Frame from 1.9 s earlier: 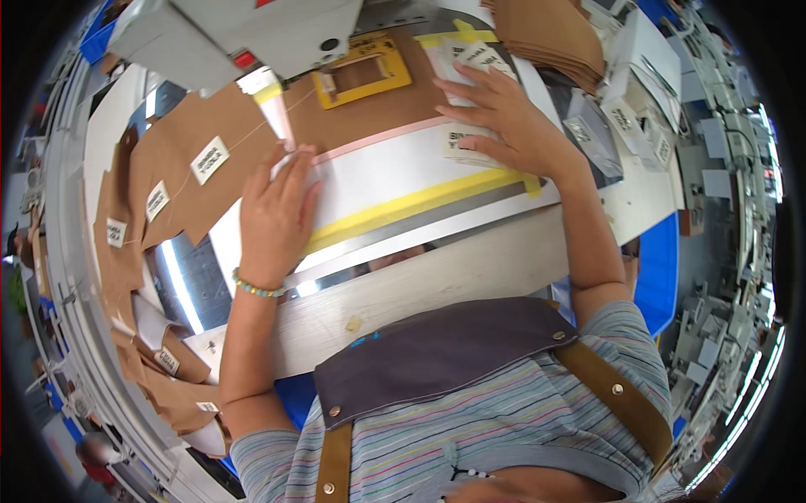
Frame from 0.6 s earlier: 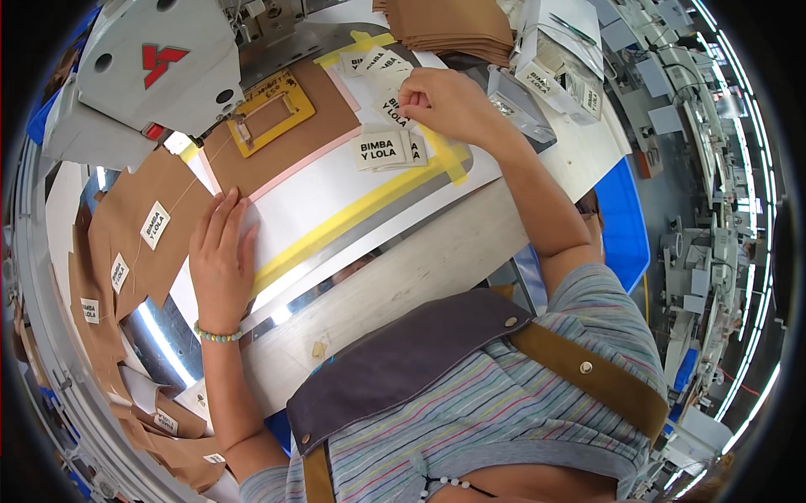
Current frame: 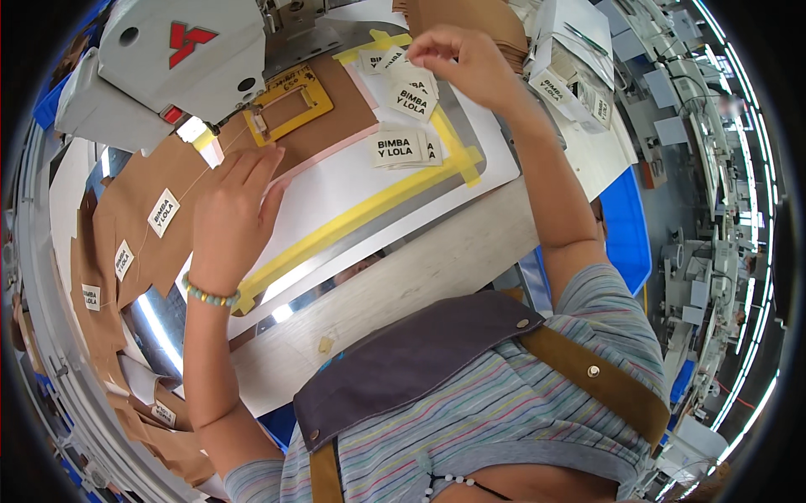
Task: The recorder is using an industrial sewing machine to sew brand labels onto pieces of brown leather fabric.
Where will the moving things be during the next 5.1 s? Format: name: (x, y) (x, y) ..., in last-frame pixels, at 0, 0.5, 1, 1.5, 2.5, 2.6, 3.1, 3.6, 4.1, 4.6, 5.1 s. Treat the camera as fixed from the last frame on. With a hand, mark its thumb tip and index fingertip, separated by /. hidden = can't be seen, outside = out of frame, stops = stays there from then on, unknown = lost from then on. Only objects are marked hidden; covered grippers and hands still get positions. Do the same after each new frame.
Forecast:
white BIMBA Y LOLA label: (413, 98) (413, 100) (342, 70) (282, 103) (281, 109) (284, 106) (288, 106) (286, 109) (287, 110) (278, 114) (284, 110)
left hand: (278, 181)/(279, 154) (279, 162)/(279, 149) (276, 165)/(277, 150) (271, 160)/(270, 138) (273, 163)/(273, 138) (273, 160)/(274, 135) (275, 160)/(273, 129) (288, 164)/(277, 120) (286, 160)/(273, 123) (274, 160)/(262, 132) (261, 167)/(246, 133)
right hand: (417, 63)/(412, 55) (422, 100)/(429, 92) (350, 53)/(337, 46) (282, 90)/(281, 86) (278, 94)/(275, 88) (281, 94)/(280, 87) (288, 92)/(284, 88) (295, 91)/(285, 87) (324, 101)/(309, 103) (315, 111)/(282, 119) (316, 106)/(282, 119)

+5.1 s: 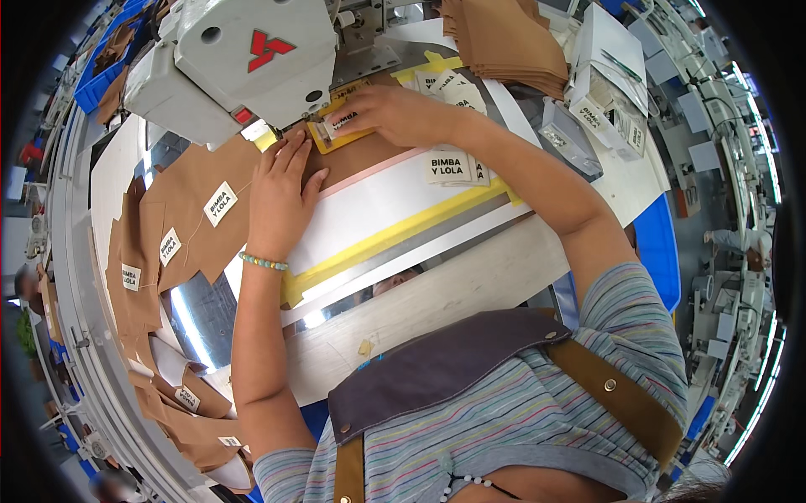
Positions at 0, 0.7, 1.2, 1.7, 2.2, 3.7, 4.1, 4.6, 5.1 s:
white BIMBA Y LOLA label: (343, 122) (336, 117) (334, 107) (339, 107) (315, 133) (295, 126) (295, 126) (339, 119) (281, 184)
brown leather piece: (355, 151) (345, 146) (338, 138) (351, 128) (335, 150) (304, 146) (307, 144) (342, 146) (273, 172)
left hand: (319, 173)/(307, 139) (311, 183)/(303, 153) (296, 179)/(291, 154) (312, 168)/(304, 131) (322, 168)/(319, 142) (266, 187)/(252, 152) (274, 178)/(259, 147) (313, 157)/(299, 149) (264, 221)/(255, 224)
right hand: (373, 121)/(340, 130) (365, 116)/(335, 128) (360, 107)/(337, 118) (438, 39)/(421, 36) (430, 44)/(411, 44) (377, 121)/(375, 110) (487, 45)/(480, 43) (388, 151)/(385, 134) (356, 189)/(359, 182)

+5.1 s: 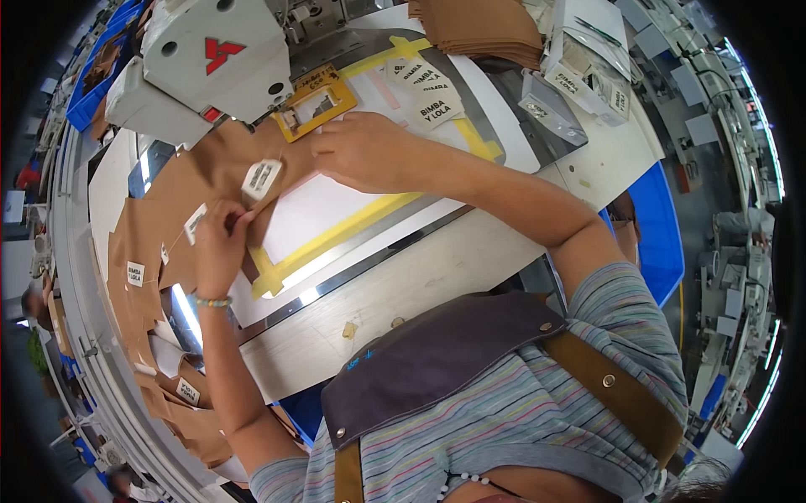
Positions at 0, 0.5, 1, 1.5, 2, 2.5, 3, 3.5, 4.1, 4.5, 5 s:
white BIMBA Y LOLA label: (261, 177) (204, 211) stops
brown leather piece: (252, 166) (195, 203) stops
brown leather piece: hidden (471, 12) (470, 12) (456, 6) (415, 34) (384, 62) (320, 132) (318, 131) (317, 131) (317, 132) (324, 144)
left hand: (248, 214)/(239, 217) (191, 246)/(187, 249) (186, 466)/(150, 423) unknown
right hand: (328, 174)/(331, 167) (450, 35)/(447, 19) (450, 36)/(451, 30) outside (413, 96)/(397, 91) (450, 70)/(438, 64) (388, 138)/(377, 113) (401, 159)/(384, 119) (406, 158)/(385, 125) (403, 155)/(384, 125) (427, 168)/(395, 145)

